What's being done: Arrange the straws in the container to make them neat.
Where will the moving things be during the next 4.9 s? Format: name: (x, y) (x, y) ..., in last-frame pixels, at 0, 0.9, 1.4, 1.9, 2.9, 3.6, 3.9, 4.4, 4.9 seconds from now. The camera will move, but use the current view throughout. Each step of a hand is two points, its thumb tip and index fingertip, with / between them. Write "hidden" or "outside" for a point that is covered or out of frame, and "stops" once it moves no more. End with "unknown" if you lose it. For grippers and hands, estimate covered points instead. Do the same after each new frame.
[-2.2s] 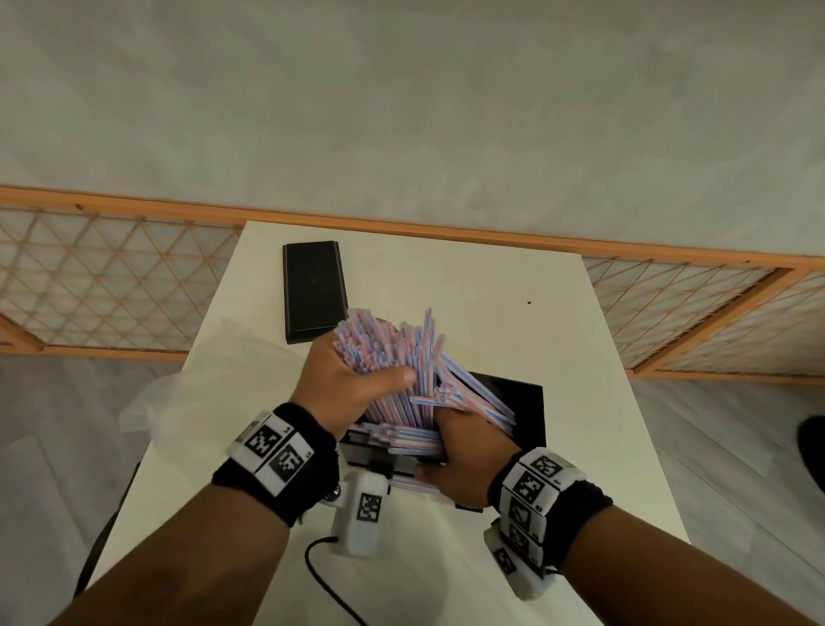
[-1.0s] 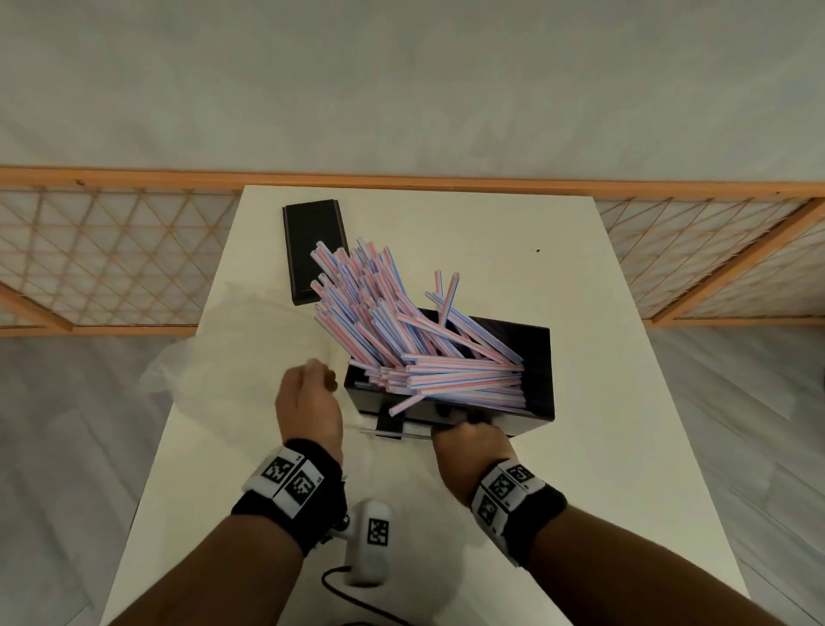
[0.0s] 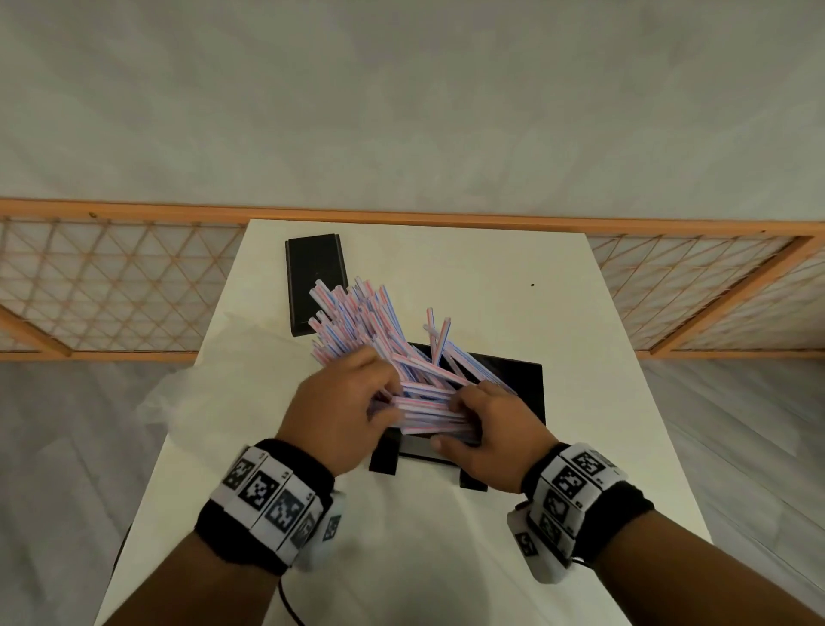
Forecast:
bundle of pink and blue striped straws: (389, 359) (434, 402) (420, 390) (410, 364) (392, 368) (400, 363) (407, 359) (389, 362) (394, 365)
left hand: (399, 419)/(394, 400) (468, 266)/(455, 293) (438, 320)/(429, 292) (444, 321)/(449, 326) (311, 273)/(284, 278) (420, 348)/(394, 297) (422, 334)/(404, 307) (332, 317)/(330, 319) (370, 338)/(354, 331)
right hand: (437, 443)/(452, 417) (447, 350)/(449, 347) (453, 415)/(478, 357) (477, 413)/(454, 367) (442, 421)/(460, 385) (418, 420)/(454, 366) (434, 399)/(452, 373) (434, 422)/(475, 411) (407, 456)/(432, 415)

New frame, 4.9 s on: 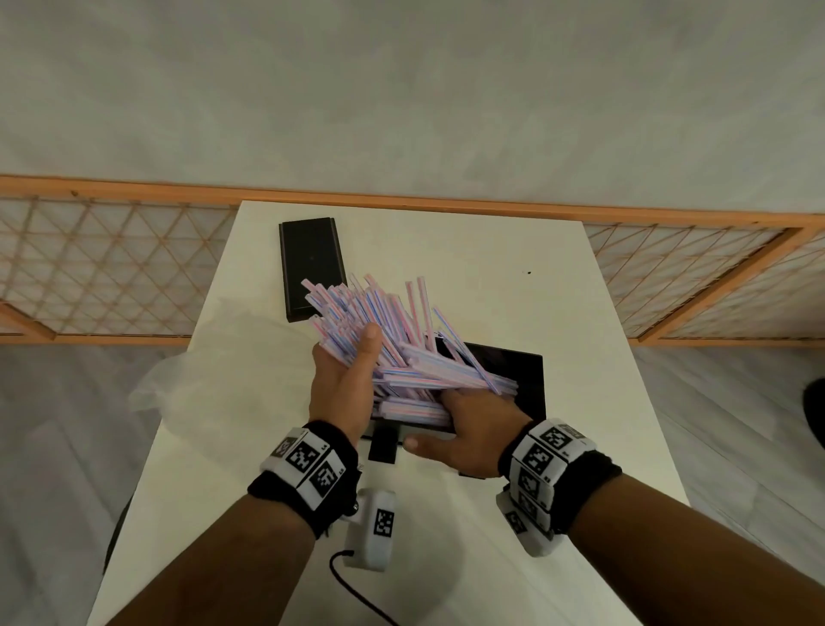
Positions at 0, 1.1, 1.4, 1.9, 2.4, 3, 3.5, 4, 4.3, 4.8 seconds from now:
bundle of pink and blue striped straws: (393, 352) (394, 357) (396, 356) (396, 359) (397, 359) (395, 364) (393, 364) (394, 364) (398, 374) (384, 360)
left hand: (373, 326)/(354, 318) (415, 366)/(361, 334) (403, 360)/(362, 354) (404, 365)/(360, 368) (405, 366)/(361, 366) (387, 361)/(355, 349) (385, 360)/(359, 342) (370, 339)/(348, 339) (342, 285)/(278, 251) (468, 361)/(456, 342)
right hand: (408, 443)/(430, 402) (443, 459)/(463, 439) (433, 459)/(455, 437) (425, 466)/(437, 440) (418, 465)/(425, 434) (441, 431)/(462, 388) (466, 392)/(479, 385) (468, 386)/(462, 371) (478, 353)/(473, 355) (433, 462)/(454, 394)

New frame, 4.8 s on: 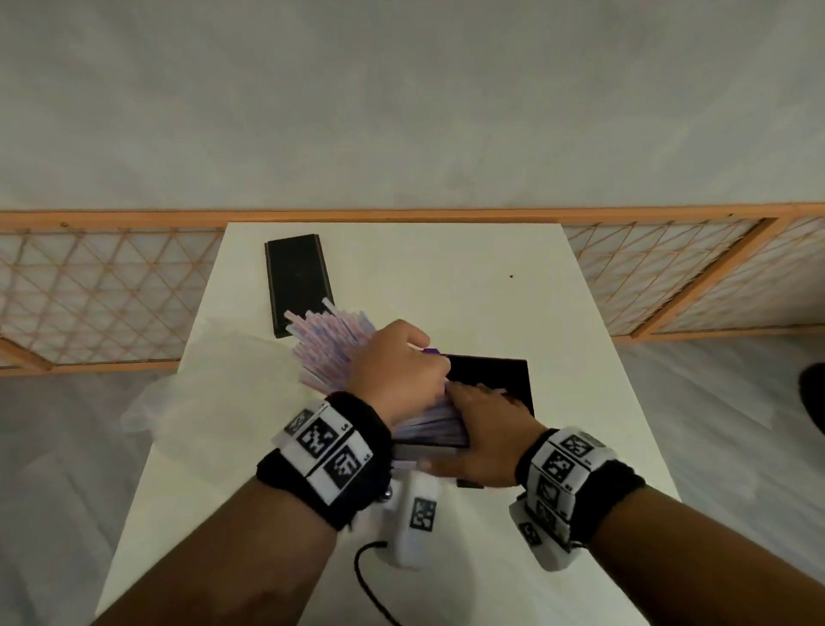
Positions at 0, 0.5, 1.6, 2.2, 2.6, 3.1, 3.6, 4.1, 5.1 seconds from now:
bundle of pink and blue striped straws: (365, 368) (370, 366) (375, 367) (394, 394) (361, 380) (378, 373) (384, 378) (376, 387) (336, 375)
black rectangular straw container: (445, 405) (445, 405) (460, 404) (447, 409) (447, 409) (459, 406) (463, 408) (446, 403) (446, 403)
left hand: (443, 363)/(432, 346) (443, 371)/(439, 358) (436, 353)/(442, 351) (426, 266)/(417, 289) (422, 306)/(416, 323) (465, 350)/(459, 347) (475, 363)/(472, 371) (454, 344)/(442, 341) (450, 346)/(443, 343)
right hand: (414, 464)/(437, 398) (469, 441)/(487, 423) (482, 414)/(484, 375) (426, 373)/(441, 392) (394, 435)/(405, 400) (472, 430)/(472, 373) (489, 425)/(489, 374) (451, 396)/(441, 375) (458, 453)/(457, 410)

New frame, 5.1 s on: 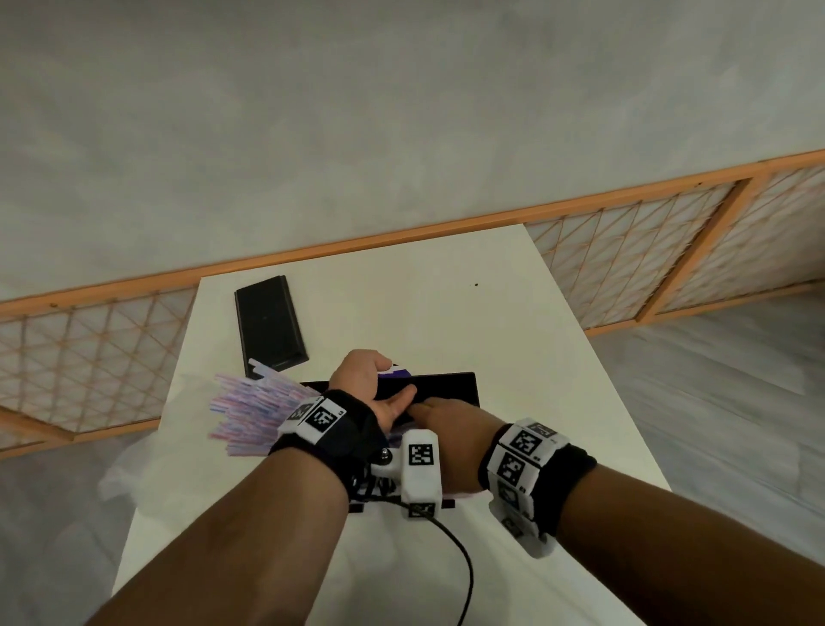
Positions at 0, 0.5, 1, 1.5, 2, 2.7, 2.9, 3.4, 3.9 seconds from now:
bundle of pink and blue striped straws: (286, 416) (291, 421) (300, 414) (339, 432) (313, 417) (294, 432) (294, 437) (305, 454) (312, 452)
left hand: (392, 370)/(390, 367) (389, 389)/(402, 380) (358, 356)/(361, 357) (335, 376)/(326, 384) (202, 341)/(229, 362) (263, 371)/(296, 397) (261, 380)/(295, 403) (289, 400)/(298, 421) (264, 384)/(266, 390)
right hand: (408, 479)/(412, 433) (412, 472)/(413, 435) (412, 466)/(410, 409) (363, 494)/(377, 418) (336, 501)/(364, 409) (302, 504)/(315, 412) (309, 505)/(315, 420) (318, 514)/(317, 435) (313, 507)/(317, 416)

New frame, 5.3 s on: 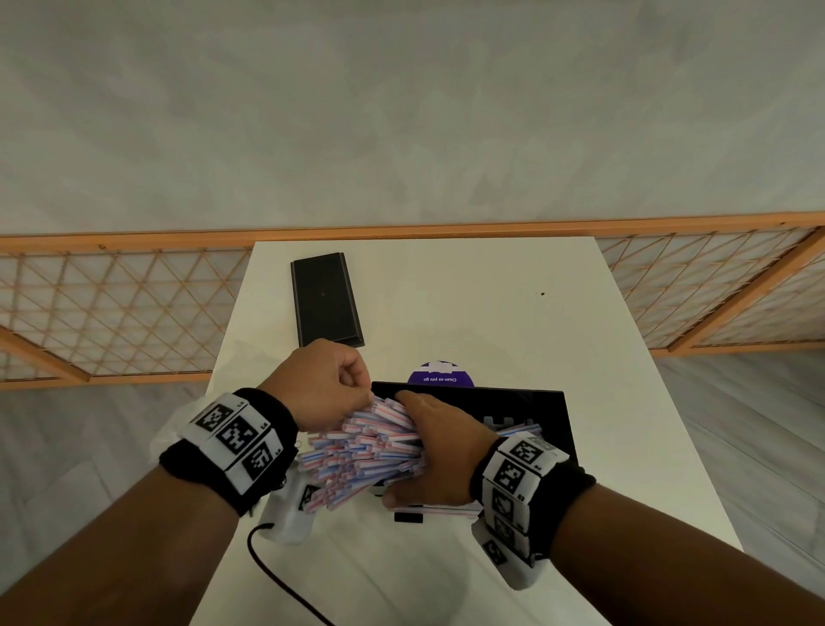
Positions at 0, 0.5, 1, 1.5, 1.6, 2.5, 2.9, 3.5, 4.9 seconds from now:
bundle of pink and blue striped straws: (380, 452) (374, 453) (366, 451) (380, 436) (384, 436) (403, 424) (413, 423) stops
left hand: (369, 396)/(368, 396) (369, 403)/(377, 411) (370, 402)/(375, 425) (289, 326)/(330, 367) (287, 339)/(325, 377) (331, 431)/(333, 414) (398, 437)/(370, 417) (405, 528)/(399, 527) (402, 510)/(400, 513)
right hand: (382, 499)/(388, 414) (381, 507)/(376, 420) (364, 506)/(370, 424) (362, 493)/(385, 388) (400, 426)/(422, 379) (466, 516)/(487, 483) (446, 566)/(455, 536) (467, 556)/(478, 527) (488, 528)/(483, 528)

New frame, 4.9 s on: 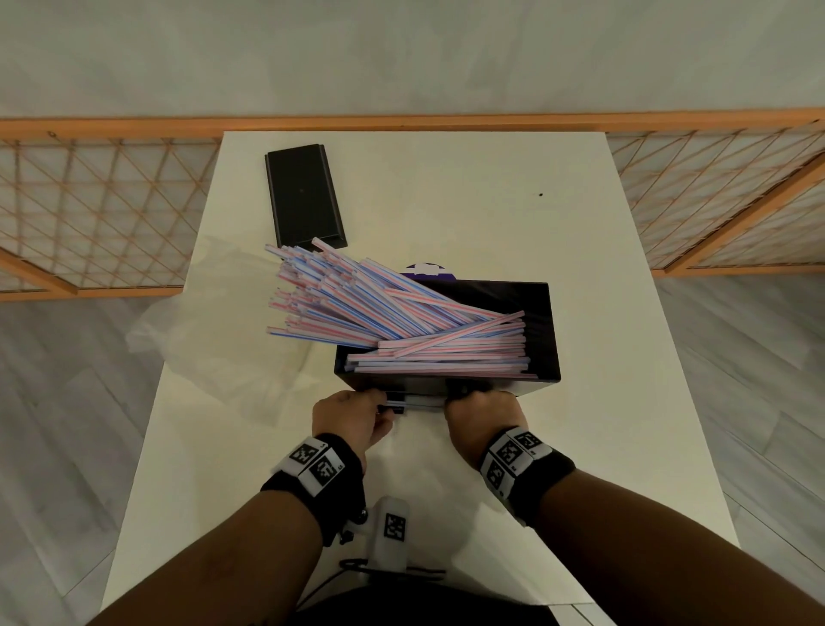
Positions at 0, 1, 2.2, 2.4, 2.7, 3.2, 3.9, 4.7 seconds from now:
few loose striped straws: (425, 404) (413, 401) (409, 354) hidden hidden hidden hidden hidden
left hand: (382, 398)/(380, 400) (358, 403)/(364, 404) (345, 358)/(342, 382) (352, 333)/(352, 356) (357, 319)/(348, 333) (383, 269)/(358, 265) (408, 307)/(380, 290) (378, 295)/(362, 301)
right hand: (463, 413)/(460, 414) (431, 418)/(452, 416) (420, 359)/(454, 360) (417, 389)/(437, 354) (418, 399)/(419, 351) (413, 399)/(422, 351) (425, 397)/(459, 348) (422, 398)/(442, 356)

